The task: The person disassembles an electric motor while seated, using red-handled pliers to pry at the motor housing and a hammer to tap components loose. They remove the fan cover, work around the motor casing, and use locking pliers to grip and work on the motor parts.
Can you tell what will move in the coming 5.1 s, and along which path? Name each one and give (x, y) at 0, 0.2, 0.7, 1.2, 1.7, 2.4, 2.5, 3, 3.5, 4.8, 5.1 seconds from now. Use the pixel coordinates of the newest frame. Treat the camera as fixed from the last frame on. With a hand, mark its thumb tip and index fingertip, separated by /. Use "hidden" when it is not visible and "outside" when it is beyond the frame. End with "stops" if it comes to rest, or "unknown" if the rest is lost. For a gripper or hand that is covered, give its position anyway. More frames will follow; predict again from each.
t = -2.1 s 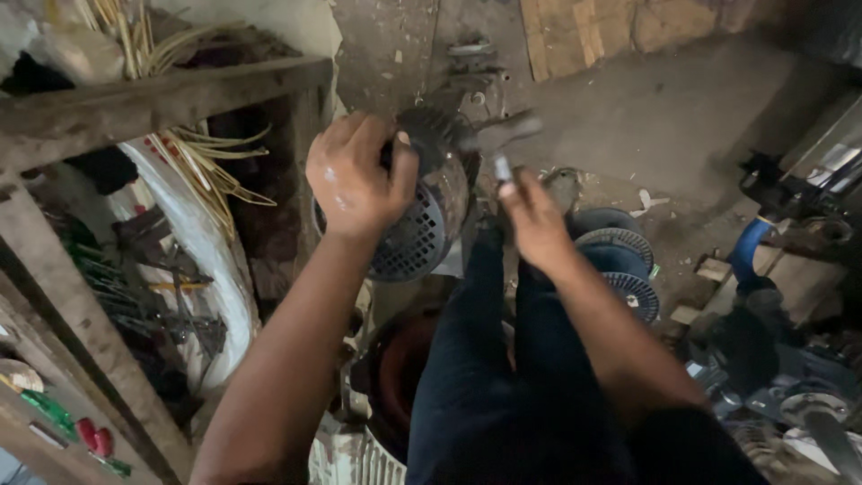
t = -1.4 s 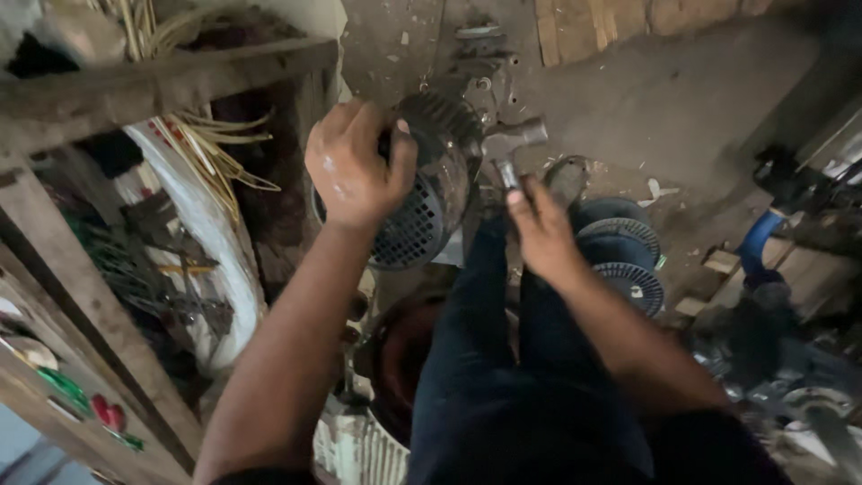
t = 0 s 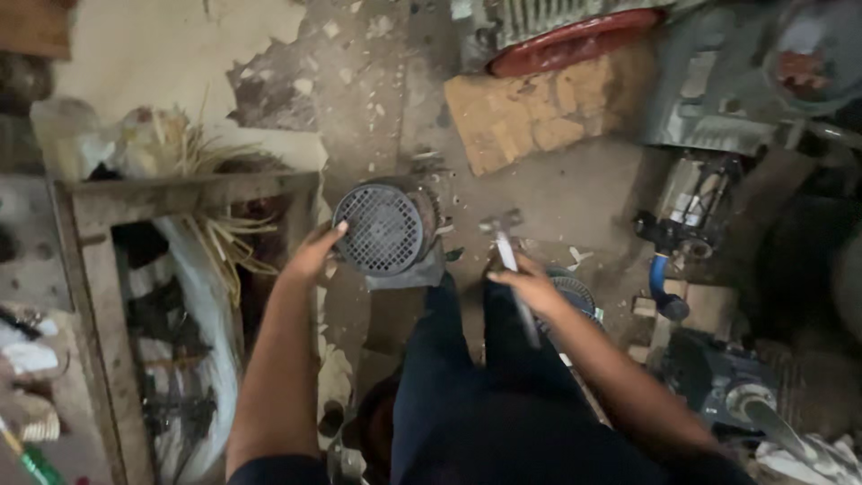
dark electric motor with grille fan cover: (388, 226) (393, 225) (411, 230) (410, 227) (381, 231) (358, 218) (356, 216) (362, 216) (362, 216) (431, 205) (436, 227)
steel ball-peen hammer: (508, 256) (466, 238) (471, 232) (476, 228) (462, 271) (442, 262) (433, 264) (433, 273) (436, 271) (539, 170) (435, 94)
left hand: (344, 221)/(344, 217) (355, 223)/(351, 221) (381, 228)/(369, 220) (380, 224)/(371, 221) (331, 195)/(318, 214) (288, 189)/(300, 199) (291, 185)/(299, 194) (297, 187)/(301, 201) (300, 186)/(316, 200) (401, 209)/(388, 225) (393, 219)/(390, 251)
right hand: (494, 275)/(493, 256) (446, 242)/(446, 221) (445, 235)/(450, 227) (456, 232)/(462, 234) (460, 264)/(456, 260) (449, 246)/(433, 262) (439, 248)/(423, 269) (441, 250)/(427, 271) (449, 253)/(433, 273) (549, 182)/(567, 177) (447, 90)/(450, 77)

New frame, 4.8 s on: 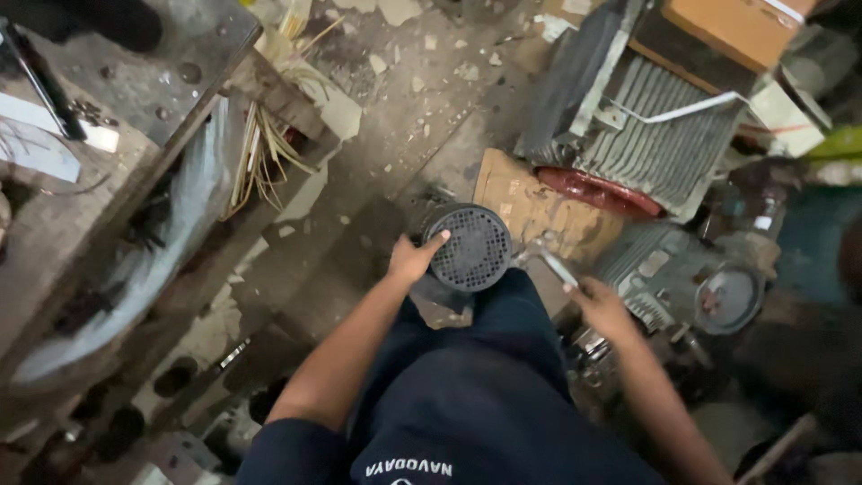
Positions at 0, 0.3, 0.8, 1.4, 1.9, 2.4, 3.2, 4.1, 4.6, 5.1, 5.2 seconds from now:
dark electric motor with grille fan cover: (466, 247) (460, 265) (458, 258) (458, 260) (456, 260) (465, 271) (476, 239) (463, 241) (462, 229) (457, 238) (458, 241)
steel ball-peen hammer: (560, 272) (530, 174) (472, 212) (466, 210) (470, 211) (439, 192) (429, 192) (477, 179) stops
left hand: (448, 235)/(411, 236) (433, 238)/(399, 259) (427, 252)/(416, 267) (428, 259)/(414, 274) (427, 259)/(410, 266) (451, 305)/(430, 313) (485, 265)/(452, 278) (454, 267)/(422, 275) (448, 251)/(424, 260) (446, 256)/(420, 265) (450, 261)/(418, 264)
right hand: (567, 286)/(574, 288) (547, 181)/(545, 170) (479, 209)/(495, 213) (481, 206)/(492, 211) (487, 209)/(499, 214) (451, 189)/(459, 188) (440, 176)/(450, 170) (476, 193)/(481, 193) (465, 182)/(474, 186) (466, 190)/(471, 193) (470, 193)/(476, 193)

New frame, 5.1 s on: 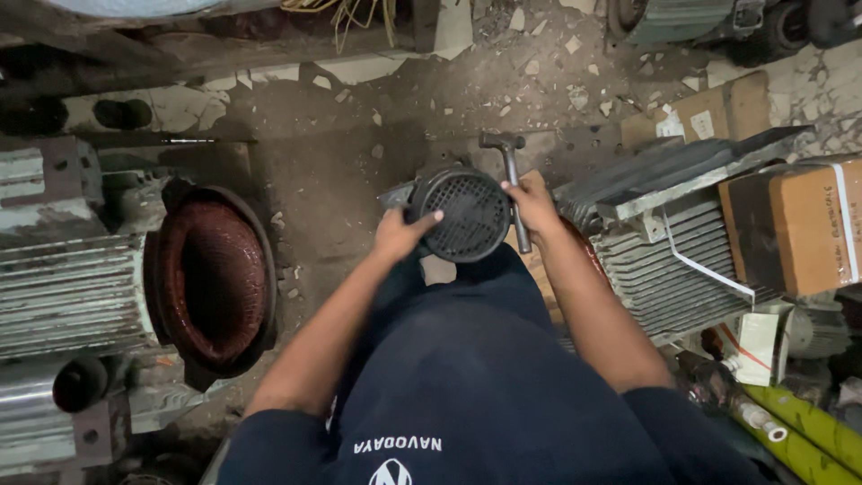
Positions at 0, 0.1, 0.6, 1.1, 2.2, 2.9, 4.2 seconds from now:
left hand: (439, 217)/(411, 207) (438, 223)/(410, 204) (433, 219)/(407, 211) (436, 209)/(418, 203) (442, 220)/(426, 210) (448, 206)/(436, 190) (446, 211)/(420, 190)
right hand: (501, 180)/(503, 187) (502, 186)/(506, 191) (498, 189)/(502, 192) (489, 184)/(508, 184) (498, 192)/(517, 193) stops

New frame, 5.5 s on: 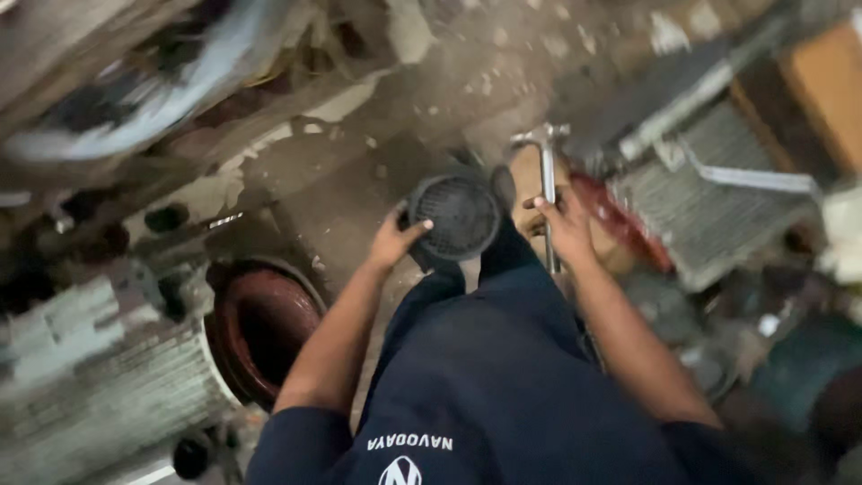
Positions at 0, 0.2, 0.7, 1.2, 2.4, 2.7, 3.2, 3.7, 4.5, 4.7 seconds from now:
dark electric motor with grille fan cover: (453, 216) (425, 217) (400, 206) (398, 208) (406, 206) (406, 207) (398, 203) (402, 204) (397, 204) (391, 201)
steel ball-peen hammer: (548, 182) (558, 239) (475, 274) (453, 256) (462, 249) (470, 253) (447, 246) (470, 259) (480, 282) (458, 280)
left hand: (431, 221)/(412, 199) (404, 226)/(390, 213) (423, 193)/(430, 156) (425, 204)/(444, 169) (437, 199)/(451, 171) (430, 198)/(442, 165) (439, 197)/(453, 171) (428, 198)/(443, 161) (399, 191)/(414, 150) (377, 195)/(387, 163)
right hand: (539, 200)/(542, 198) (551, 254)/(545, 250) (476, 292)/(466, 294) (405, 272)/(444, 261) (418, 266)/(447, 265) (423, 265)/(454, 261) (403, 265)/(432, 269) (428, 269)/(450, 268) (459, 296)/(457, 288) (457, 300)/(443, 294)

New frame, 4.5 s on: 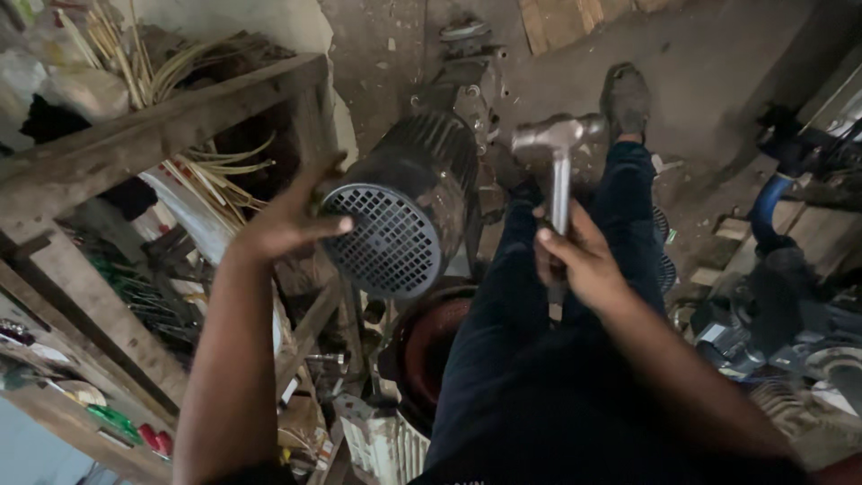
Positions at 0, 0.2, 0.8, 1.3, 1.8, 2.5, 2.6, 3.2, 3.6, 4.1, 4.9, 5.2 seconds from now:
dark electric motor with grille fan cover: (401, 205) (399, 205) (410, 218) (410, 222) (411, 218) (448, 110) stops
steel ball-peen hammer: (560, 186) (538, 204) (545, 220) (549, 225) (586, 202) (460, 205) (402, 255) (134, 398) (141, 380) (147, 382) (155, 397) (155, 397)
red-handled pliers: (155, 439) (155, 439) (155, 439) (155, 439) (155, 439) (155, 439) (155, 439) (155, 439) (170, 446) outside (419, 445) (559, 322)
left hand: (348, 230)/(340, 159) (348, 246)/(347, 190) (370, 279)/(351, 213) (371, 282)/(351, 215) (371, 279)/(352, 216) (405, 262)/(389, 241) (388, 291)/(392, 258) (176, 373)/(172, 376) (199, 374)/(203, 385) (191, 453)/(194, 445) (539, 376)/(508, 336) (514, 374)/(492, 342)
right hand: (545, 233)/(542, 218) (556, 231)/(539, 234) (563, 240)/(544, 239) (572, 243)/(552, 248) (595, 232)/(574, 247) (519, 208)/(486, 175) (460, 247)/(429, 214) (171, 373)/(141, 369) (174, 353)/(148, 357) (178, 363)/(152, 360) (479, 335)/(424, 278) (577, 277)/(536, 213)

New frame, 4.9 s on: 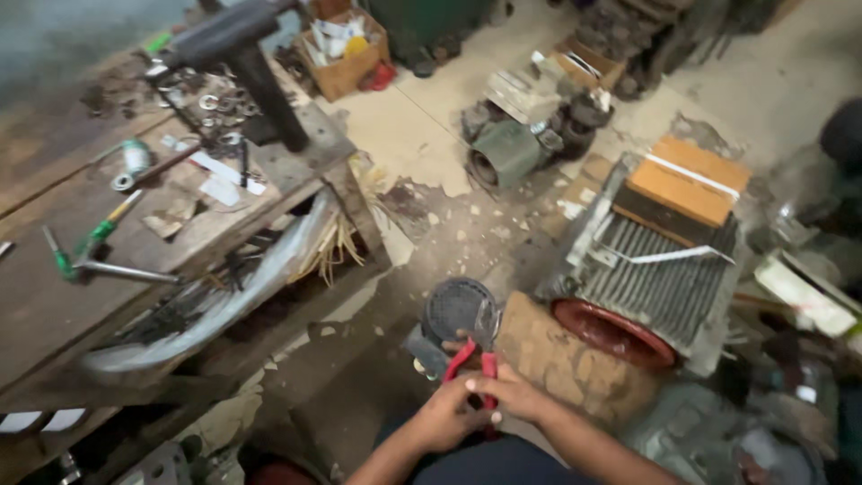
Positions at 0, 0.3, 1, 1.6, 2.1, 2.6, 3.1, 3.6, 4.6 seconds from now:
dark electric motor with grille fan cover: (458, 317) (458, 317) (431, 337) (409, 325) (387, 321) (422, 300) (428, 294) (425, 300) (399, 309)
red-handled pliers: (477, 358) (531, 379) (547, 331) (502, 344) (504, 333) (497, 335) (498, 334) (504, 334) (540, 366)
left hand: (496, 417)/(492, 389) (506, 384)/(500, 369) (468, 329)/(442, 299) (461, 325)/(443, 301) (448, 376)/(421, 339) (475, 359)/(414, 335) (479, 356)/(423, 333) (482, 352)/(426, 329) (460, 357)/(402, 333)
right hand: (477, 381)/(466, 342) (520, 404)/(510, 371) (541, 354)/(526, 341) (495, 360)/(486, 341) (491, 353)/(491, 350) (489, 347)/(493, 335) (490, 352)/(495, 333) (495, 361)/(499, 344) (550, 379)/(545, 380)

